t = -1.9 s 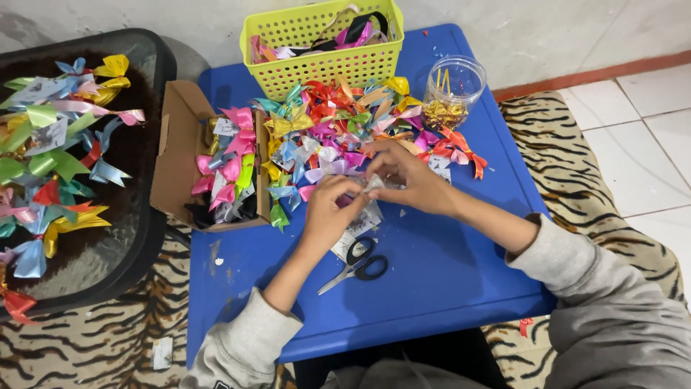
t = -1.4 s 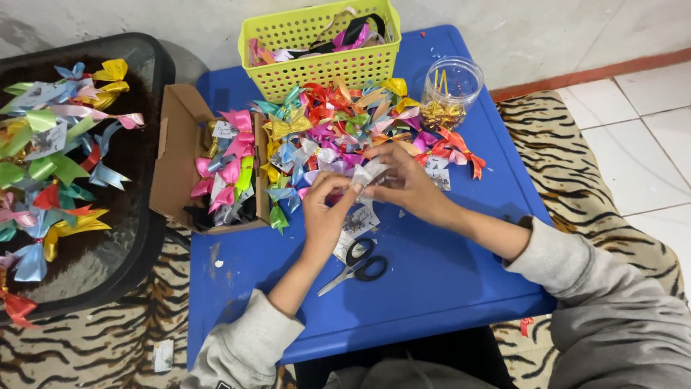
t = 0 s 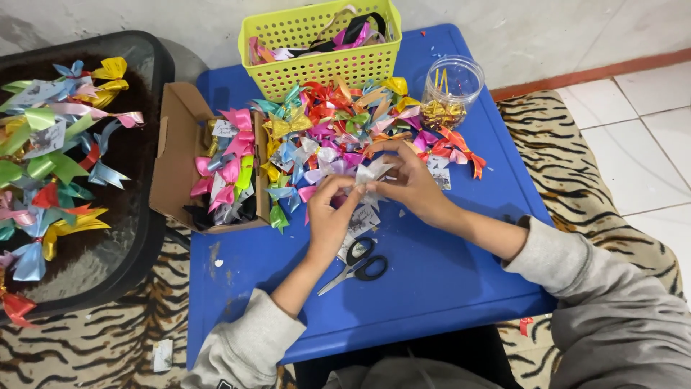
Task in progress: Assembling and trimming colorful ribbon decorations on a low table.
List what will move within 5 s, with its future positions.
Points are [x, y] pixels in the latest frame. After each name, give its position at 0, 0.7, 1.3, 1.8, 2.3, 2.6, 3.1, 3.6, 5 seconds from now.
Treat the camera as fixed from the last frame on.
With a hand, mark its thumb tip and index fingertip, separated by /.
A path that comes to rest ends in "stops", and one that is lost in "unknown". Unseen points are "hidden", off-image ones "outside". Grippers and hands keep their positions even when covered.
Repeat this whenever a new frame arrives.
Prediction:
right hand: [366, 189]/[372, 148] [368, 189]/[373, 152] [367, 187]/[373, 155] [369, 187]/[376, 159] [367, 188]/[375, 163] [366, 188]/[374, 158] [454, 79]/[448, 80] [423, 83]/[470, 99] [467, 88]/[452, 87]

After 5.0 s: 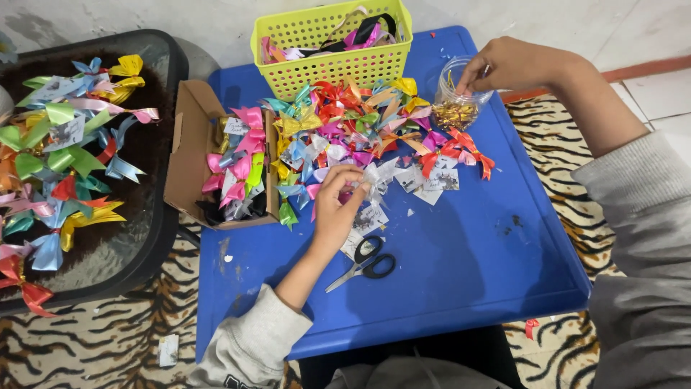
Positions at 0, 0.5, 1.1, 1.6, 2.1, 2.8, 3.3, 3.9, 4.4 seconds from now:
gold twist tie: hidden [464, 69] [389, 166] [377, 188] hidden hidden hidden hidden hidden
right hand: [477, 90]/[462, 89] [466, 65]/[476, 64] [400, 164]/[397, 183] [386, 186]/[389, 205] [382, 195]/[369, 190] [380, 207]/[378, 208] [382, 204]/[377, 204] [388, 187]/[388, 185] [382, 200]/[379, 201]

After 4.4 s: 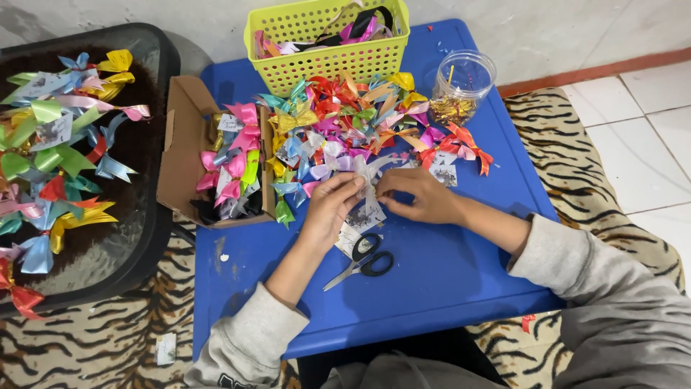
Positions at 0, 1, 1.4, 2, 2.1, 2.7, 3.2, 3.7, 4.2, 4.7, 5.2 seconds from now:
white ribbon bow: [367, 173] [378, 181] [377, 179] [384, 182] [384, 184] [384, 185] [379, 181] [369, 179] [351, 170] [362, 176] [363, 176]
left hand: [361, 181]/[362, 176] [372, 190]/[369, 183] [369, 189]/[367, 184] [372, 192]/[370, 187] [373, 192]/[371, 187] [374, 192]/[373, 188] [367, 190]/[369, 186] [361, 185]/[364, 182] [344, 173]/[341, 168] [357, 179]/[355, 173] [357, 179]/[353, 171]
right hand: [378, 195]/[375, 196] [381, 186]/[388, 184] [379, 189]/[382, 191] [376, 190]/[384, 191] [375, 192]/[383, 192] [374, 190]/[379, 190] [368, 195]/[378, 191] [378, 191]/[376, 186] [379, 179]/[375, 176] [379, 187]/[374, 187] [379, 188]/[376, 189]

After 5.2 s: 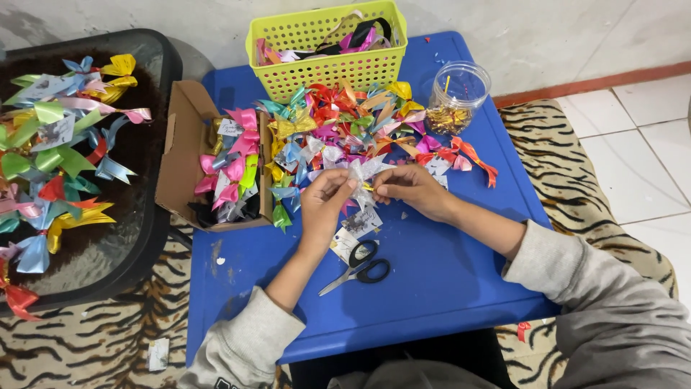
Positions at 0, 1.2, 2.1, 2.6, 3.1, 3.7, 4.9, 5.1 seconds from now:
white ribbon bow: [363, 179] [376, 184] [378, 182] [376, 184] [369, 196] [363, 202] [367, 197] [369, 197]
left hand: [357, 182]/[353, 174] [363, 196]/[352, 167] [370, 197]/[361, 175] [367, 189]/[367, 187] [364, 190]/[366, 190] [363, 188]/[364, 191] [367, 195]/[369, 189] [365, 195]/[366, 189]
right hand: [379, 191]/[375, 192] [377, 195]/[374, 187] [372, 193]/[375, 171] [370, 196]/[373, 169] [373, 190]/[370, 185] [373, 197]/[368, 194] [376, 197]/[374, 193] [374, 195]/[370, 188]

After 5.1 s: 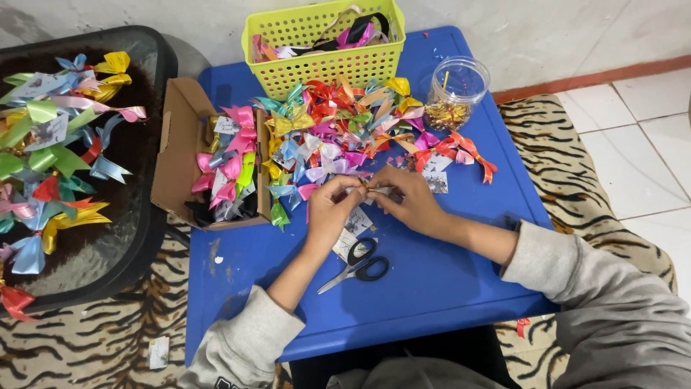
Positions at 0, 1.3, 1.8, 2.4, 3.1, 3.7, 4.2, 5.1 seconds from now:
left hand: [363, 193]/[364, 187] [364, 189]/[368, 184] [364, 190]/[372, 188] [361, 189]/[361, 182] [362, 190]/[363, 183] [372, 200]/[374, 190] [373, 202]/[375, 197] [363, 196]/[367, 193]

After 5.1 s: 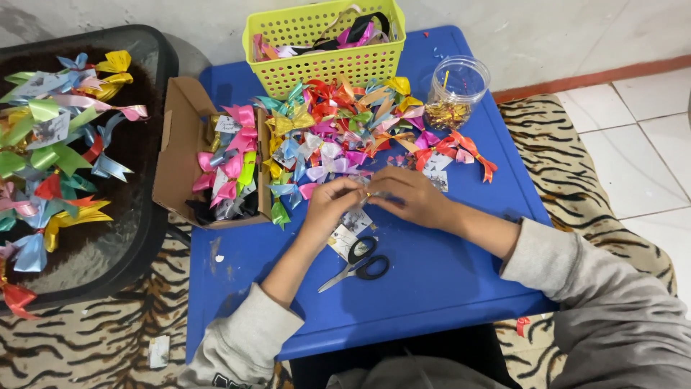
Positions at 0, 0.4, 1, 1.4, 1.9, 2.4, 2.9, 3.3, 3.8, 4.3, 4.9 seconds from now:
white ribbon bow: [362, 197] [360, 198] [359, 178] [361, 180] [363, 180] [364, 189] [372, 181] [370, 184] [367, 183] [369, 186] [373, 191]
left hand: [363, 195]/[368, 192] [354, 178]/[369, 181] [364, 185]/[362, 186] [360, 184]/[360, 183] [363, 185]/[363, 186] [378, 194]/[369, 172] [364, 187]/[365, 180] [366, 188]/[363, 185] [363, 186]/[362, 176] [367, 193]/[367, 180] [377, 199]/[373, 197]
right hand: [370, 197]/[368, 188] [371, 186]/[372, 186] [370, 184]/[366, 180] [368, 192]/[370, 177] [373, 185]/[370, 166] [375, 185]/[377, 186] [385, 174]/[375, 169] [378, 182]/[378, 176] [374, 194]/[378, 189] [374, 183]/[373, 180] [376, 186]/[371, 185]

